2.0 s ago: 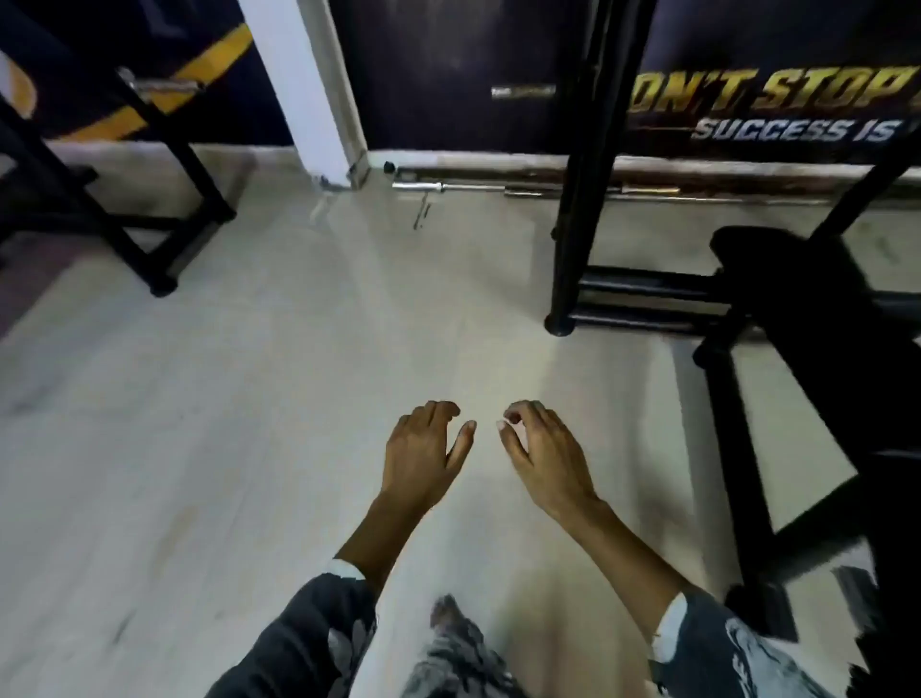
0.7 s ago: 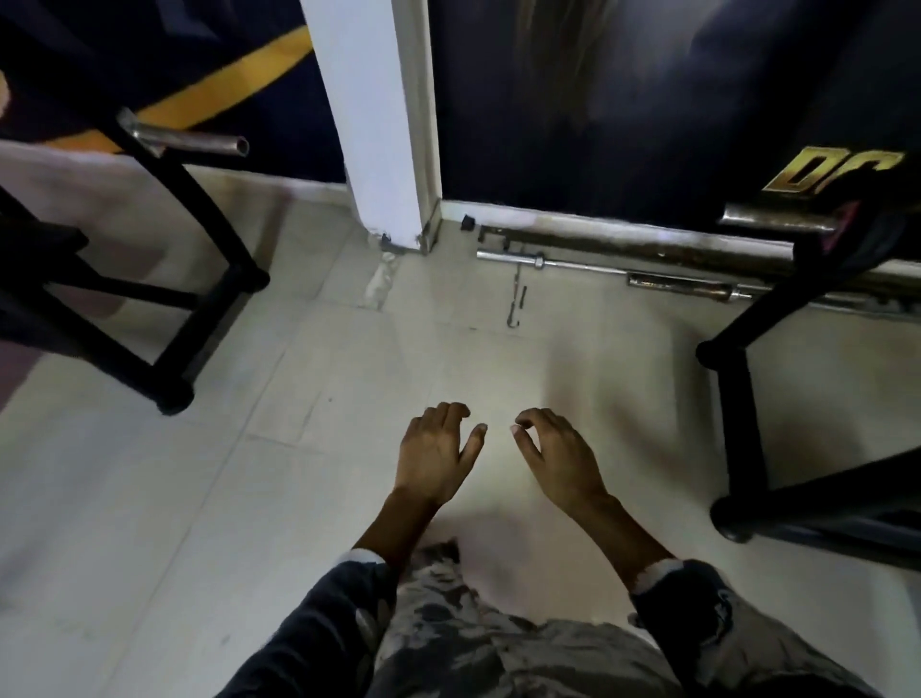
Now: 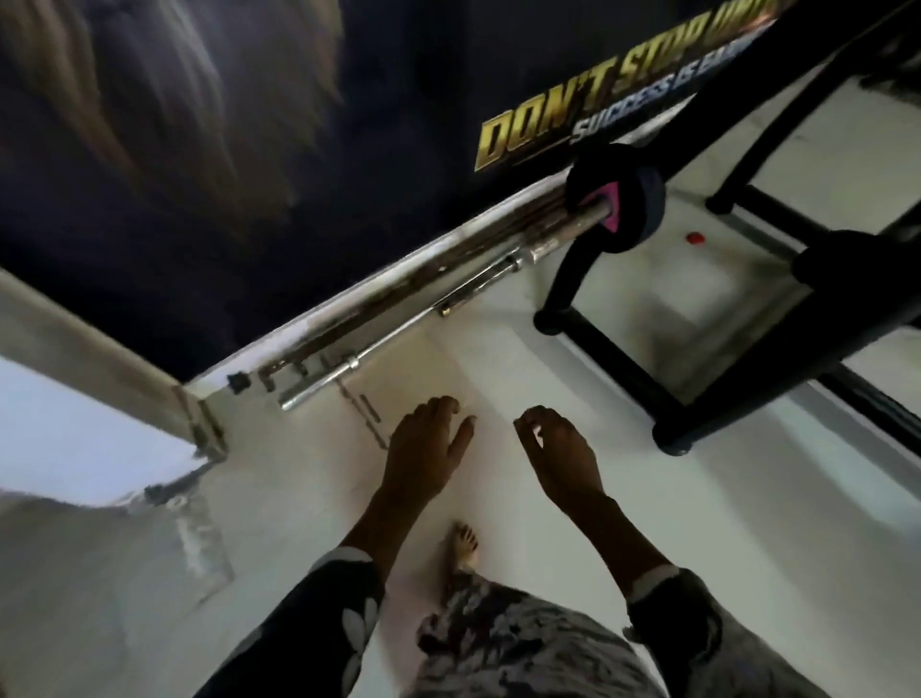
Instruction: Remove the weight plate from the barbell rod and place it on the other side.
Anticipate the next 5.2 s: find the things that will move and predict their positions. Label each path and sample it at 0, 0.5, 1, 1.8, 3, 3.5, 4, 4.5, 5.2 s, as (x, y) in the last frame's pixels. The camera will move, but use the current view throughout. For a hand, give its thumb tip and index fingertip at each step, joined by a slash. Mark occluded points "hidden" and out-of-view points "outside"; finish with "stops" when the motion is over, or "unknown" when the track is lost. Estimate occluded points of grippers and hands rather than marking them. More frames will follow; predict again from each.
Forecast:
black weight plate with pink triangle: (607, 204) (607, 204) (606, 204) (585, 220) (610, 323) outside outside outside outside
left hand: (475, 417)/(459, 412) (521, 206)/(515, 220) (585, 191)/(575, 178) (579, 188)/(565, 171) (586, 213)/(586, 207) outside outside outside outside
right hand: (520, 419)/(521, 424) (581, 225)/(584, 234) (624, 194)/(655, 195) (608, 201)/(623, 210) (700, 293)/(711, 336) unknown

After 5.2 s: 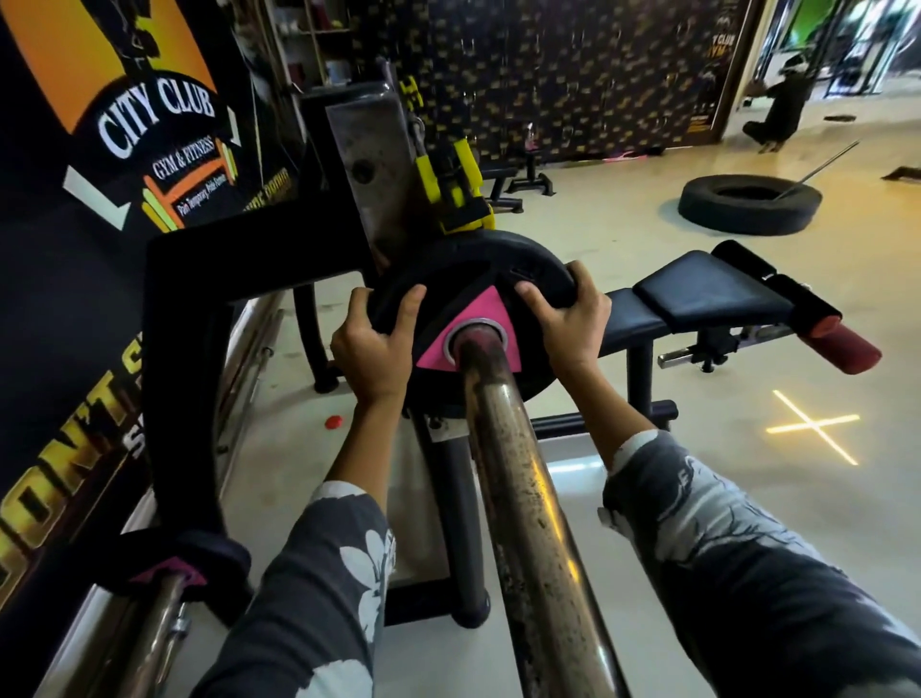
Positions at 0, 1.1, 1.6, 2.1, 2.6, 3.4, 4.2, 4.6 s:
black weight plate with pink triangle: (173, 573) (173, 573) (173, 573) (173, 573) (173, 573) (130, 628) outside hidden
left hand: (413, 283)/(394, 299) outside/(465, 683) outside outside (98, 602)/(97, 600) (62, 627)/(37, 620) outside unknown
right hand: (518, 278)/(545, 291) outside/(668, 691) outside outside (160, 580)/(209, 536) (157, 605)/(201, 585) outside unknown

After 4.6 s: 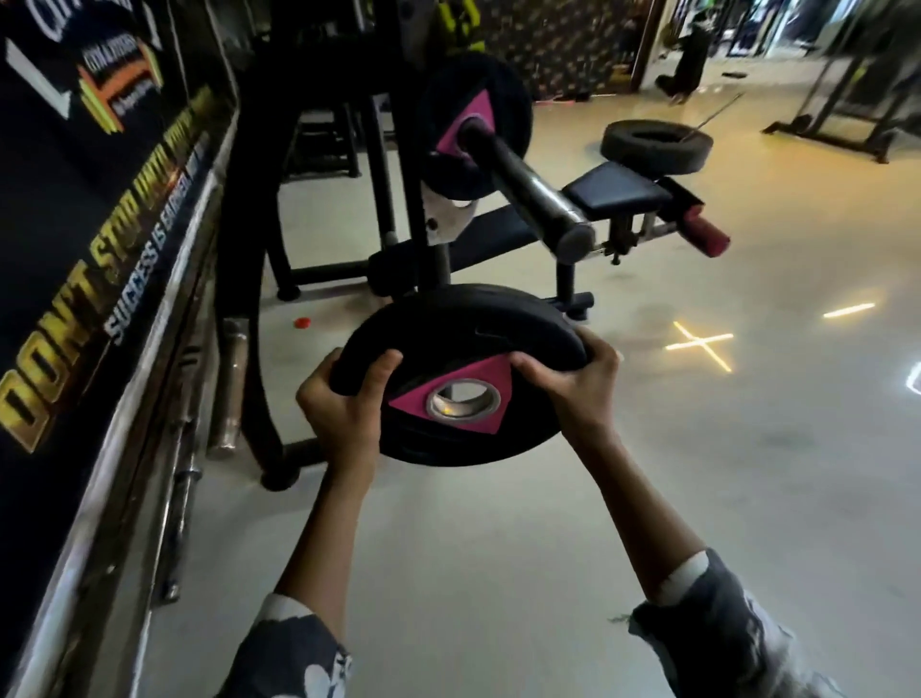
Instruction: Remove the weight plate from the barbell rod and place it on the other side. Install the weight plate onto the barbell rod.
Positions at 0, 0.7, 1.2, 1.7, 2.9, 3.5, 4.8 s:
black weight plate with pink triangle: (463, 390) (601, 248) (557, 199) (503, 147) (507, 132) (507, 132) hidden
left hand: (405, 346)/(383, 358) (574, 183)/(541, 195) (531, 142)/(505, 155) (475, 97)/(436, 96) (543, 202)/(503, 190) (793, 429)/(741, 415) (891, 269)/(870, 274)
right hand: (506, 353)/(526, 334) (652, 199)/(647, 209) (598, 156)/(598, 161) (535, 109)/(559, 90) (589, 204)/(586, 192) (795, 428)/(791, 420) (908, 271)/(908, 282)

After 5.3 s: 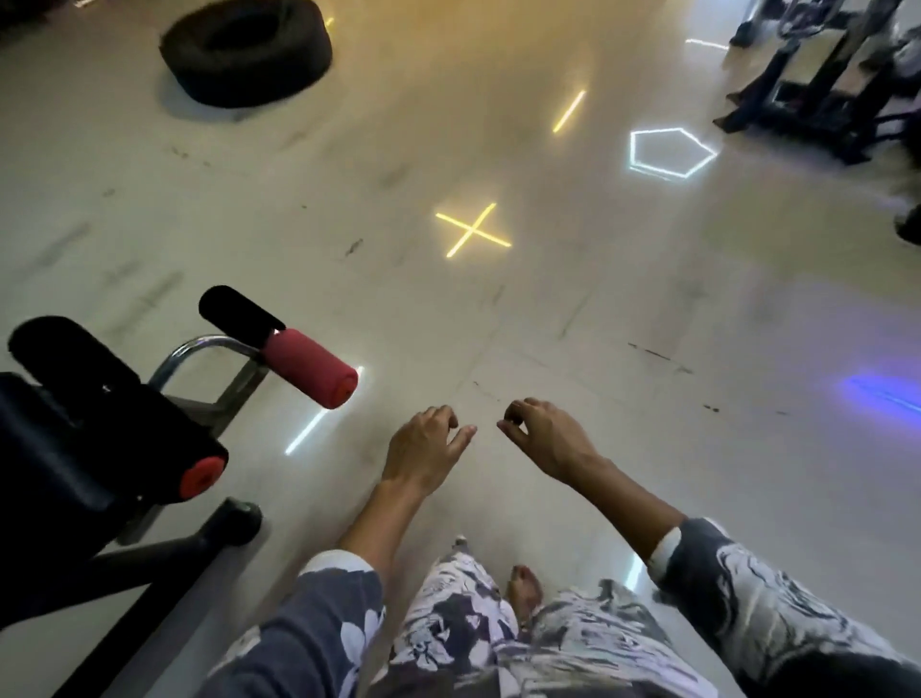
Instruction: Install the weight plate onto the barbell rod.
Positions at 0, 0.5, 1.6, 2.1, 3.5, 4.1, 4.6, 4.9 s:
left hand: (473, 423)/(454, 429) (363, 188)/(356, 202) (36, 99)/(40, 115) outside outside outside outside outside
right hand: (498, 419)/(509, 420) (383, 191)/(395, 201) (34, 80)/(47, 89) outside outside outside outside outside

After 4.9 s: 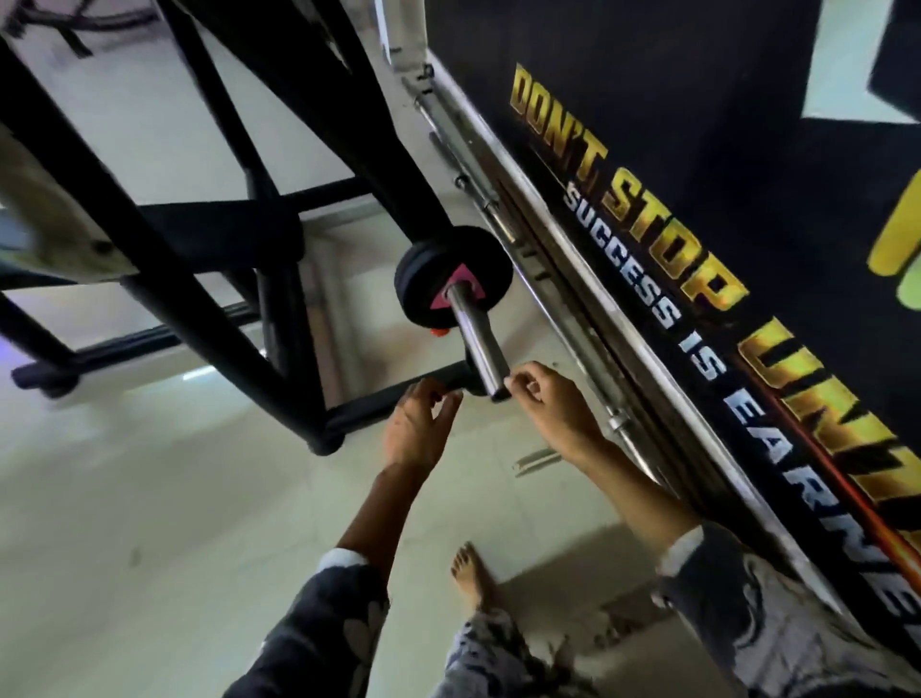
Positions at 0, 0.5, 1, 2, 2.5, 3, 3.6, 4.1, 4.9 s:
black weight plate with pink triangle: (458, 284) (456, 283) (463, 295) (514, 409) (460, 573) outside outside outside outside
left hand: (457, 390)/(446, 393) (431, 304)/(399, 290) (435, 299)/(409, 295) (491, 397)/(470, 396) (386, 596)/(364, 576) unknown
right hand: (506, 381)/(510, 382) (475, 254)/(495, 241) (479, 272)/(504, 258) (549, 374)/(549, 375) (508, 530)/(523, 488) unknown

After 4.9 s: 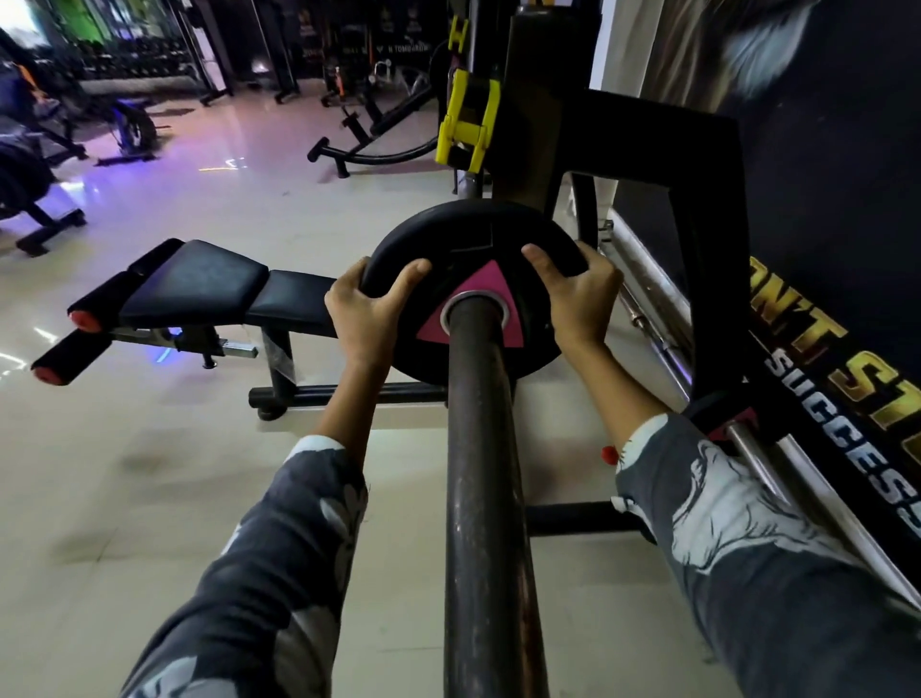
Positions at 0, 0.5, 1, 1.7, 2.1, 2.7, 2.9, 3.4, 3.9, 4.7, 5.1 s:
black weight plate with pink triangle: (731, 426) (731, 426) (731, 426) (731, 426) (731, 426) (731, 426) (731, 426) (735, 422) (790, 503) outside outside
left hand: (420, 254)/(406, 266) (420, 247)/(405, 260) (425, 318)/(365, 282) outside outside (916, 584)/(879, 571) (796, 488)/(768, 477) (742, 405)/(727, 399) (796, 492)/(758, 485) outside unknown
right hand: (521, 238)/(547, 272) (521, 233)/(542, 264) (553, 296)/(594, 256) outside outside outside (877, 478)/(874, 471) (774, 403)/(767, 403) (850, 482)/(843, 485) outside unknown

